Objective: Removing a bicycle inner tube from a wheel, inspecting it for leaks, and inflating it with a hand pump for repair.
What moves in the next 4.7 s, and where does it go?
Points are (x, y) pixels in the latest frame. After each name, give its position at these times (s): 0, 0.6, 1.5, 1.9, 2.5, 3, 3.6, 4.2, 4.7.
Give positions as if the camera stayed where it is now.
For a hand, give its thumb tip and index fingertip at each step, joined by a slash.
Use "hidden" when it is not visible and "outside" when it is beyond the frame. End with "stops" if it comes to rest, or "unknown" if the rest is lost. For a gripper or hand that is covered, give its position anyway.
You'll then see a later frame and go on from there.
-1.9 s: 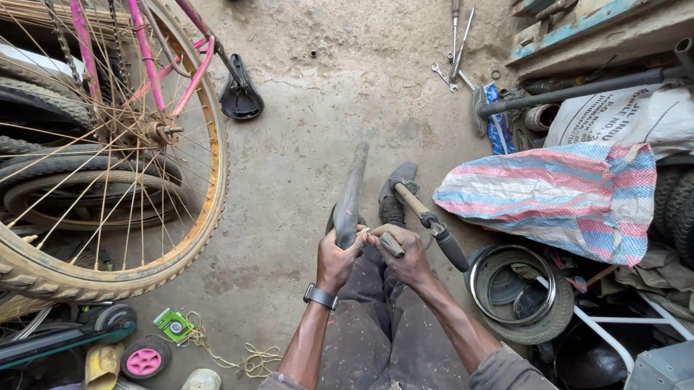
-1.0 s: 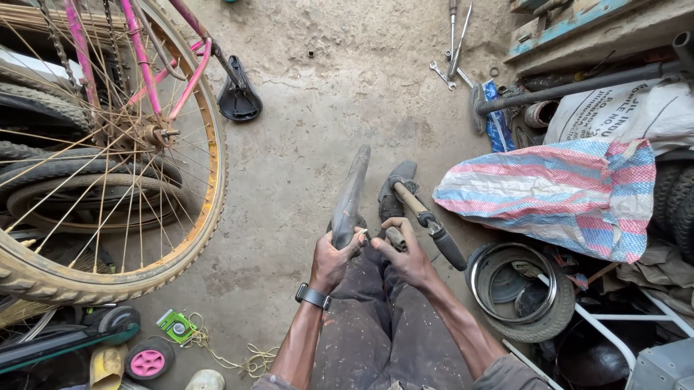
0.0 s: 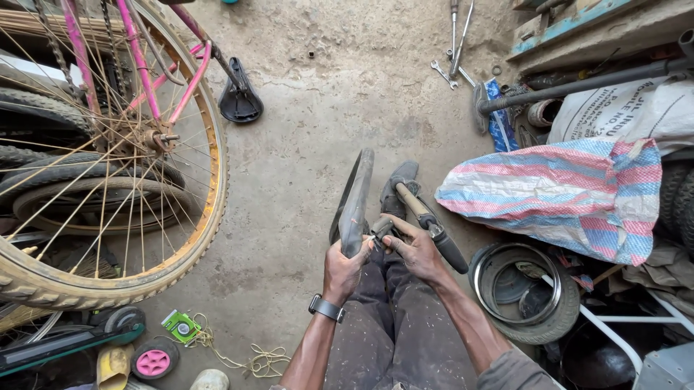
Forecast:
grey rubber bicycle inner tube: (354, 206) (359, 203) (369, 201) (374, 202) (352, 196) (370, 195) (362, 192) (351, 187) (357, 193)
hand pump with black handle and hose: (421, 212) (422, 212) (424, 218) (423, 218) (430, 229) (434, 217) (430, 211) (442, 229) (425, 211)
left hand: (374, 241)/(370, 239) (372, 240)/(366, 240) (395, 234)/(386, 233) (389, 240)/(389, 222) (370, 229)/(370, 223) (388, 228)/(381, 221) (365, 224)/(349, 220) (347, 213)/(330, 214) (350, 227)/(335, 226)
right hand: (384, 238)/(383, 215) (381, 236)/(386, 214) (375, 236)/(386, 214) (383, 248)/(382, 249) (439, 327)/(469, 287) (431, 239)/(437, 220) (437, 249)/(438, 232) (455, 342)/(452, 274) (430, 236)/(432, 224)

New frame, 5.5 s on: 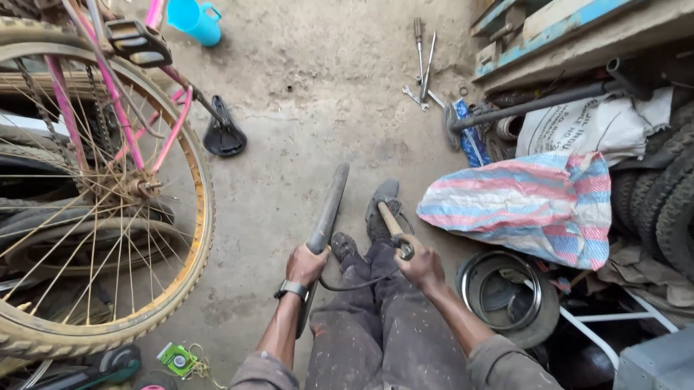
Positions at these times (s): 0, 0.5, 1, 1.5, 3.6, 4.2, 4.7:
grey rubber bicycle inner tube: (326, 219) (326, 217) (330, 221) (322, 232) (386, 203) (375, 198) (375, 192)
hand pump with black handle and hose: (394, 227) (395, 227) (395, 228) (387, 236) hidden (388, 237) (405, 261)
left hand: (329, 247)/(317, 253) (333, 238)/(323, 250) (337, 245)/(326, 252) (330, 262)/(320, 268) (376, 259)/(370, 247) (367, 258)/(360, 237) (363, 251)/(358, 231)
right hand: (396, 253)/(398, 241) (406, 273)/(407, 257) (396, 269)/(398, 247) (396, 256)/(400, 248) unknown

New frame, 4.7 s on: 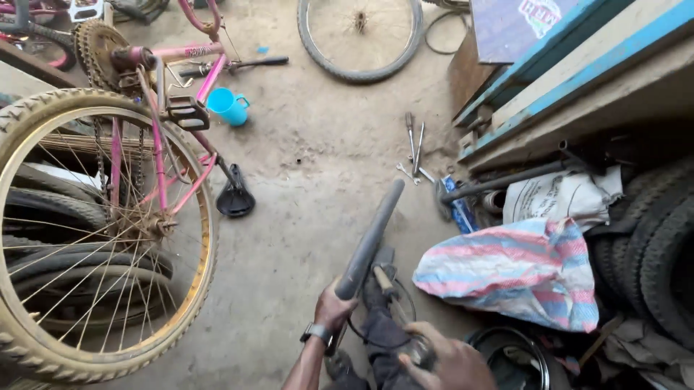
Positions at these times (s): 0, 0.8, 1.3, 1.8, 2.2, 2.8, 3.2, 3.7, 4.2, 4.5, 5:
grey rubber bicycle inner tube: (368, 245) (372, 248) (376, 235) (375, 236) (369, 236) (376, 244) (382, 251) (389, 259) (376, 254) (351, 270) (334, 278)
hand pump with black handle and hose: (393, 301) (392, 284) (389, 281) (391, 287) (382, 285) (391, 304) (399, 320) (412, 347) (395, 287) (394, 301) (402, 301)
right hand: (400, 359)/(406, 329) (391, 325)/(394, 300) (394, 308)/(396, 296) (403, 348)/(405, 324) (391, 313)/(394, 299) unknown

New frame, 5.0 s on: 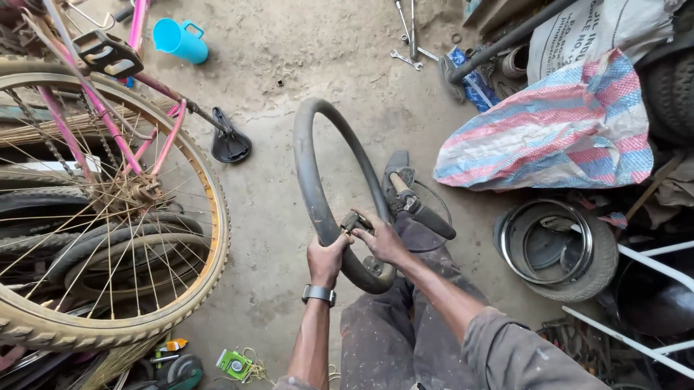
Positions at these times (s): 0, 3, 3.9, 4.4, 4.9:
right hand: (354, 229)/(351, 205) outside unknown

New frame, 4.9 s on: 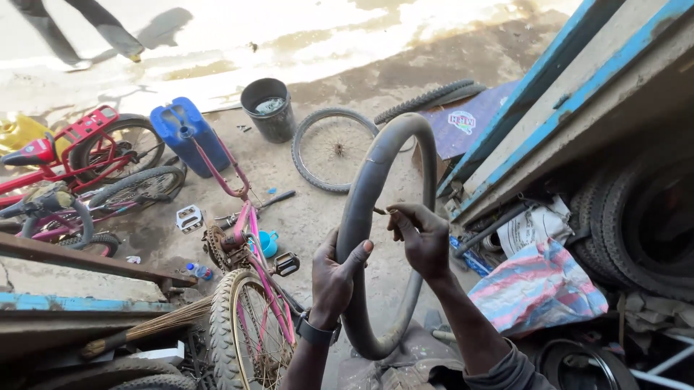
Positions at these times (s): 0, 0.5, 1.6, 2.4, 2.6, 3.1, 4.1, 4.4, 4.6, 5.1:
grey rubber bicycle inner tube: (377, 225) (376, 167) (368, 47) outside outside outside (373, 12) (353, 20) (337, 43) (314, 30)
small pale wooden splinter: (395, 220) (405, 150) (374, 57) hidden hidden hidden hidden hidden hidden (355, 7)
left hand: (373, 242)/(364, 240) (367, 184)/(361, 187) (363, 68)/(357, 72) outside/(341, 3) outside/(356, 6) (378, 9)/(379, 18) outside (373, 3)/(362, 9) (366, 35)/(342, 41) (388, 48)/(382, 53)
right hand: (393, 210)/(387, 209) (413, 154)/(407, 155) (386, 48)/(382, 51) (370, 2)/(366, 14) outside/(389, 6) outside/(414, 12) (420, 39)/(427, 29) (389, 39)/(403, 35) (368, 48)/(378, 44) (356, 6)/(355, 11)

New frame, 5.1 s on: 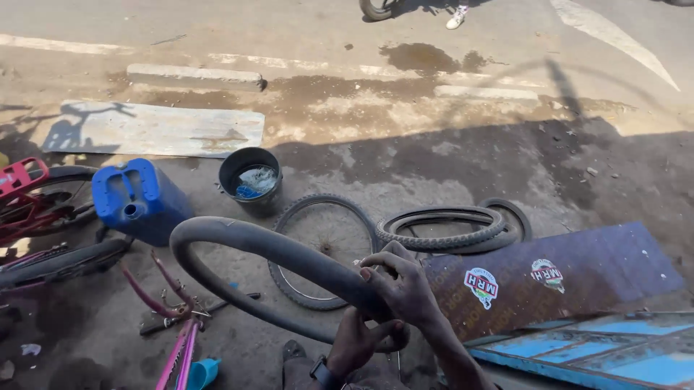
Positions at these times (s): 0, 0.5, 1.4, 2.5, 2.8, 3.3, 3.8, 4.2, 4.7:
grey rubber bicycle inner tube: (287, 271) (293, 271) (309, 247) (420, 249) (413, 248) (405, 257) (404, 257) (407, 248) (409, 249)
small pale wooden splinter: (361, 265) (386, 295) (421, 293) (505, 295) (507, 297) (494, 297) (493, 296) (504, 288) (486, 285)
left hand: (402, 324)/(391, 317) (301, 269)/(313, 251) (320, 251)/(332, 229) (419, 260)/(425, 234) (436, 269)/(441, 244) (438, 271)/(446, 258) (433, 273)/(442, 260) (398, 241)/(411, 231) (474, 287)/(473, 269)
right hand: (363, 271)/(360, 267) (368, 308)/(381, 275) (392, 306)/(412, 279) (476, 297)/(497, 278) (475, 298)/(498, 276) (463, 299)/(485, 275) (464, 300)/(482, 274) (470, 300)/(493, 266) (459, 287)/(470, 255)

